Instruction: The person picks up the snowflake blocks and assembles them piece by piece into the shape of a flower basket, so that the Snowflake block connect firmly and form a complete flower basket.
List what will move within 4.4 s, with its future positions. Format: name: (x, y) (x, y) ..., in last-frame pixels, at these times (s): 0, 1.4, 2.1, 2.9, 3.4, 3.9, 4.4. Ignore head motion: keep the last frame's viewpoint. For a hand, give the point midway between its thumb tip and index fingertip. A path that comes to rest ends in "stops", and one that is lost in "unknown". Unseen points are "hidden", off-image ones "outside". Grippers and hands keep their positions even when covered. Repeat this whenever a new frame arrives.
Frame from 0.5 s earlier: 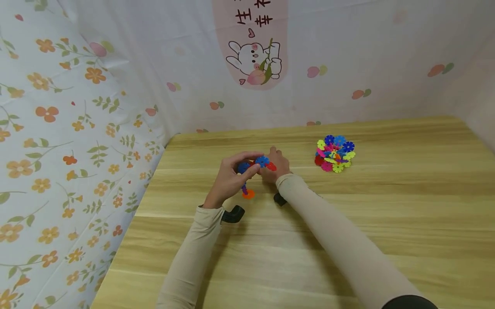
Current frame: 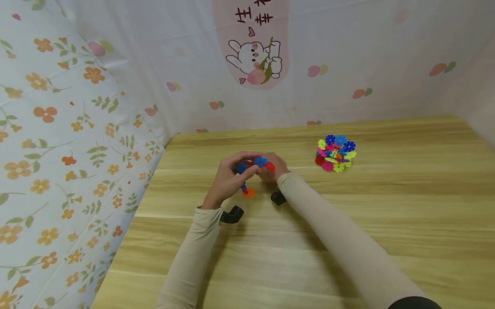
arched snowflake block handle: (252, 166) (260, 169) (266, 170) (275, 153) stops
left hand: (261, 162) (273, 166) (269, 161) (264, 178) (262, 171) (307, 153) (328, 152)
right hand: (260, 167) (289, 177) (294, 177) (300, 166) (302, 169) (342, 148) (346, 149)

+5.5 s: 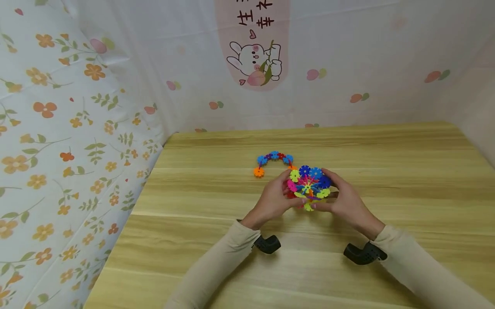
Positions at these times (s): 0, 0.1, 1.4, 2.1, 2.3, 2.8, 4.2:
arched snowflake block handle: (275, 155) (275, 155) (275, 156) (291, 159) (293, 165) (292, 166) (291, 170)
multicolored snowflake block basket body: (309, 186) (305, 187) (292, 192) stops
orange snowflake block: (292, 168) (292, 168) (291, 170) (316, 177) (318, 182) (317, 180) (315, 184)
left hand: (303, 183) (299, 184) (262, 173) (270, 179) stops
right hand: (319, 187) (316, 189) (301, 168) (320, 177) (324, 183) (322, 180) (320, 185)

